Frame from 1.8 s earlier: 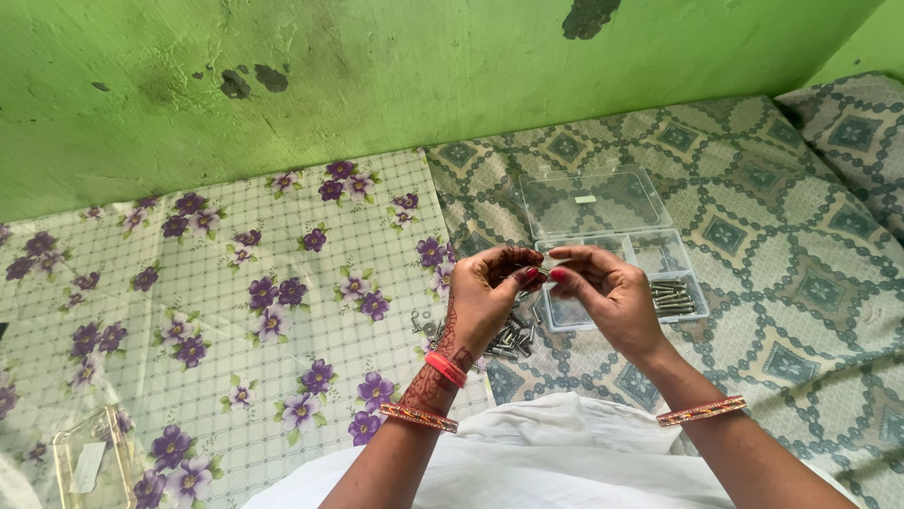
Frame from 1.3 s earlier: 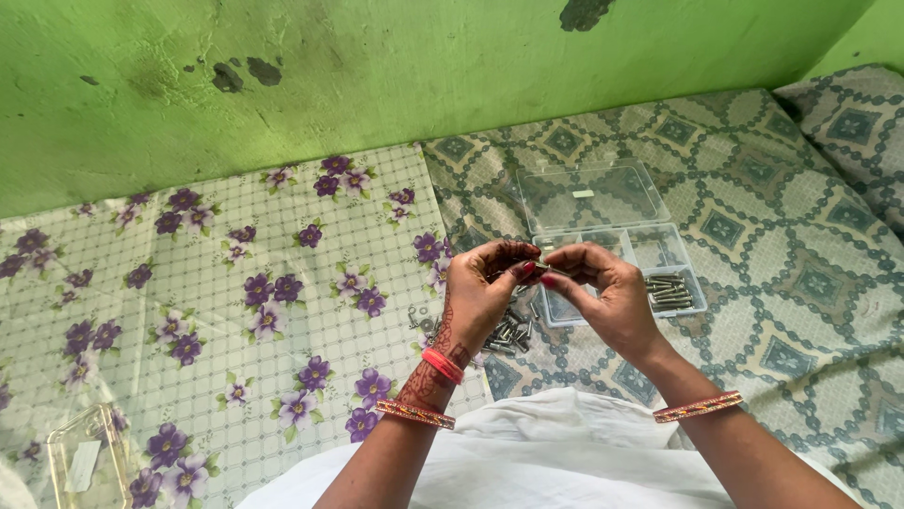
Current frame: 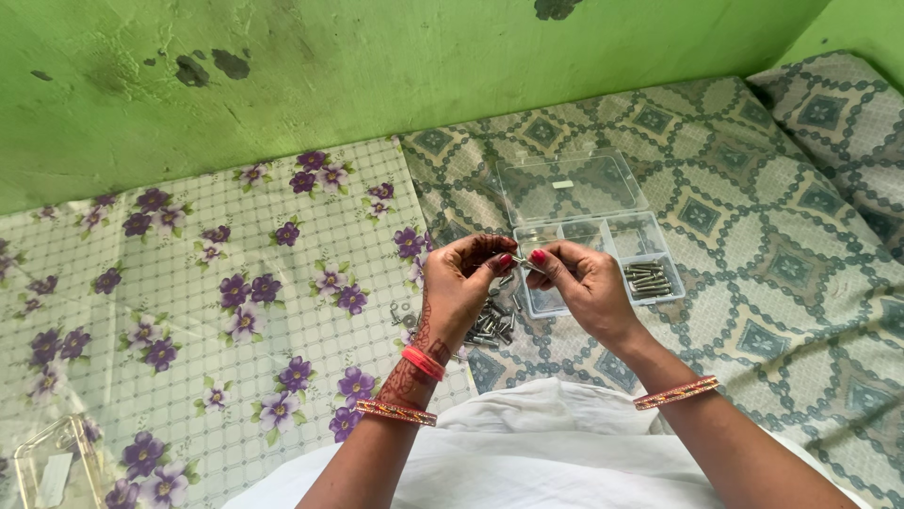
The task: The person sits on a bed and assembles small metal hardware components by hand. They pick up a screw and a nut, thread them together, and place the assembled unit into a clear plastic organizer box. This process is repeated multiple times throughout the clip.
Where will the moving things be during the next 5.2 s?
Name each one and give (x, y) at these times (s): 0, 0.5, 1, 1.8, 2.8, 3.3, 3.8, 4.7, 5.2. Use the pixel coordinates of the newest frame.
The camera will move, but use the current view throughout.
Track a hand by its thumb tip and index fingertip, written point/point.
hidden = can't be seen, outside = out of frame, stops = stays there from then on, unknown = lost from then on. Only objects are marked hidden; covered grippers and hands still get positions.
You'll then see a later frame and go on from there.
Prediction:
silver metal screw: (527, 263) (532, 264) (523, 261) hidden (646, 281) (651, 284) (655, 273) hidden hidden
left hand: (505, 256)/(513, 244) (506, 257)/(513, 245) (506, 257)/(513, 244) (524, 268)/(517, 249) (518, 275)/(519, 270) (519, 276)/(520, 272) (521, 277)/(522, 275) (521, 281)/(522, 277) (496, 269)/(498, 263)
right hand: (535, 263)/(526, 255) (539, 258)/(527, 249) (527, 273)/(528, 248) (579, 249)/(576, 243) (652, 286)/(638, 279) (654, 291)/(650, 282) (654, 274)/(649, 272) (641, 277)/(642, 275) (645, 280)/(645, 273)

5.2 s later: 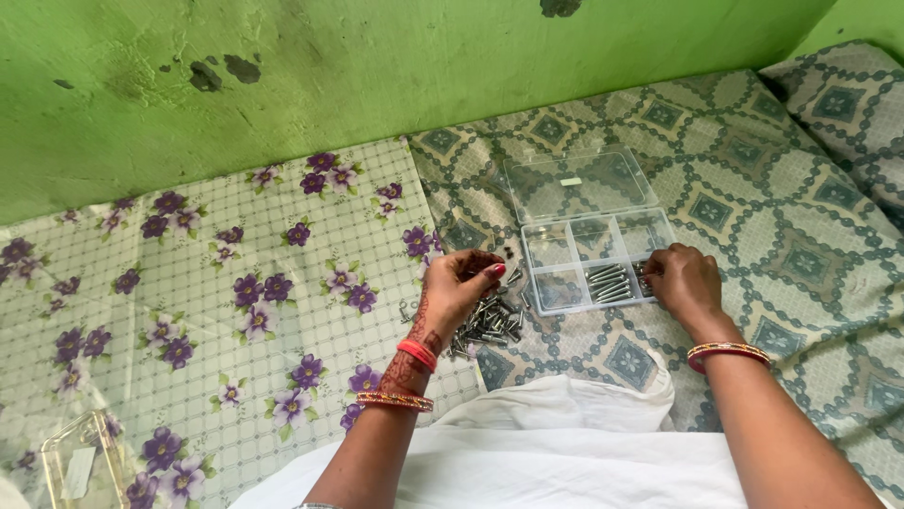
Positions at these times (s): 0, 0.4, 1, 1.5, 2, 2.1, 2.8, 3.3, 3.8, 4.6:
silver metal screw: hidden hidden hidden hidden hidden hidden (528, 282) (521, 274) (654, 271) (648, 274)
left hand: (499, 269)/(501, 263) (463, 311)/(429, 284) (472, 302)/(461, 278) (469, 328)/(447, 289) (471, 307)/(468, 281) (472, 304)/(470, 282) (516, 288)/(524, 281) (511, 276)/(518, 264) (508, 261)/(509, 252) (497, 256)/(503, 248)
right hand: (649, 277)/(649, 271) (577, 270)/(573, 269) (512, 321)/(494, 293) (503, 299)/(459, 272) (510, 313)/(483, 310) (509, 318)/(489, 316) (537, 288)/(530, 274) (533, 281)/(529, 266) (673, 272)/(659, 268) (673, 285)/(657, 272)

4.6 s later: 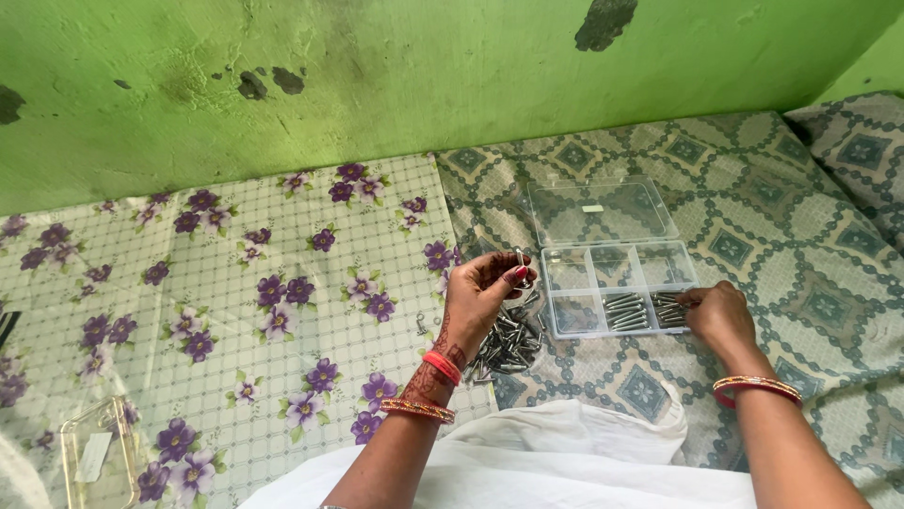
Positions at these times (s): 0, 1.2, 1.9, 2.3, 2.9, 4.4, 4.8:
right hand: (695, 312)/(679, 297) (696, 311)/(677, 299) (688, 311)/(674, 301) (674, 320)/(675, 314) (671, 323)/(672, 317) (680, 319)/(686, 312) (674, 313)/(678, 308)

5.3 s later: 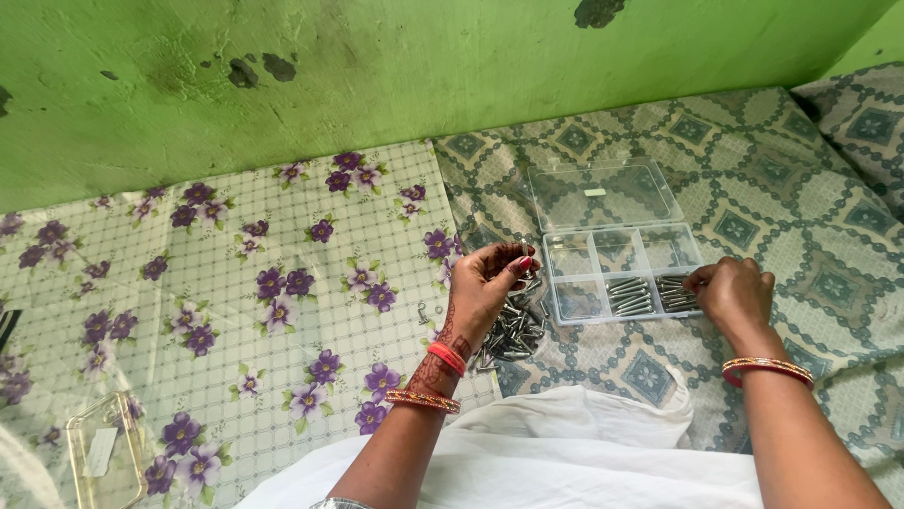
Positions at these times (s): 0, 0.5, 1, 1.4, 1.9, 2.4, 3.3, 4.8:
silver metal screw: (525, 250) (526, 250) (530, 250) (538, 237) (571, 260) (567, 258) (560, 256) (554, 263)
left hand: (526, 260)/(530, 251) (525, 260)/(531, 251) (531, 262)/(535, 252) (540, 249)/(543, 238) (563, 269)/(561, 251) (551, 270)/(556, 247) (547, 265)/(547, 251) (546, 268)/(545, 258)
right hand: (694, 288)/(688, 289) (700, 290)/(688, 285) (646, 239)/(638, 230) (572, 261)/(553, 239) (588, 272)/(577, 257) (588, 261)/(576, 263) (581, 261)/(573, 246) (575, 264)/(564, 256)

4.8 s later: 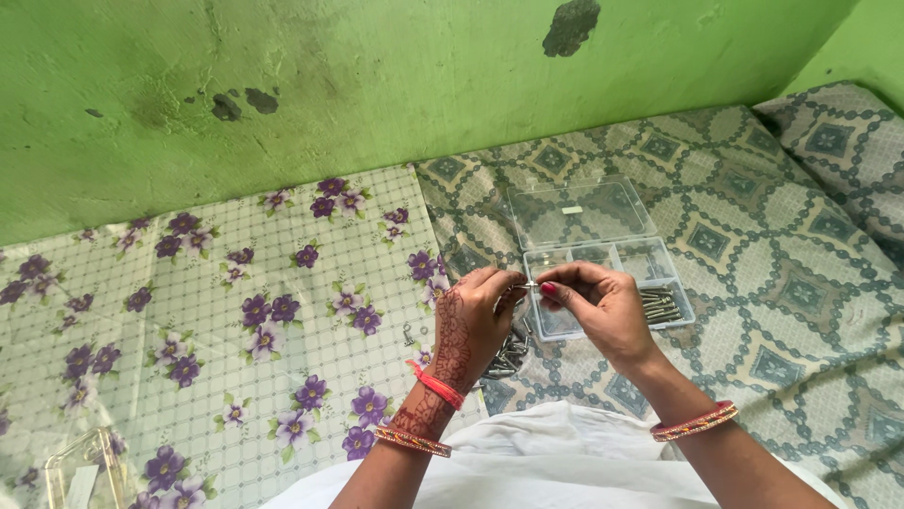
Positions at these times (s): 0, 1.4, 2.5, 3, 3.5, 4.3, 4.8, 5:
silver metal screw: (530, 286) (526, 283) (525, 282) (524, 285) (530, 282) (530, 275) (527, 250) (528, 258)
left hand: (522, 291)/(520, 281) (515, 291)/(513, 279) (514, 289)/(516, 278) (515, 288)/(516, 278) (527, 292)/(521, 282) (514, 278)/(519, 268) (507, 257)/(508, 251) (512, 262)/(507, 259)
right hand: (550, 287)/(539, 278) (545, 285)/(539, 270) (544, 283)/(533, 279) (544, 289)/(535, 283) (542, 287)/(535, 264) (528, 284)/(533, 265) (550, 252)/(538, 241) (547, 262)/(537, 253)

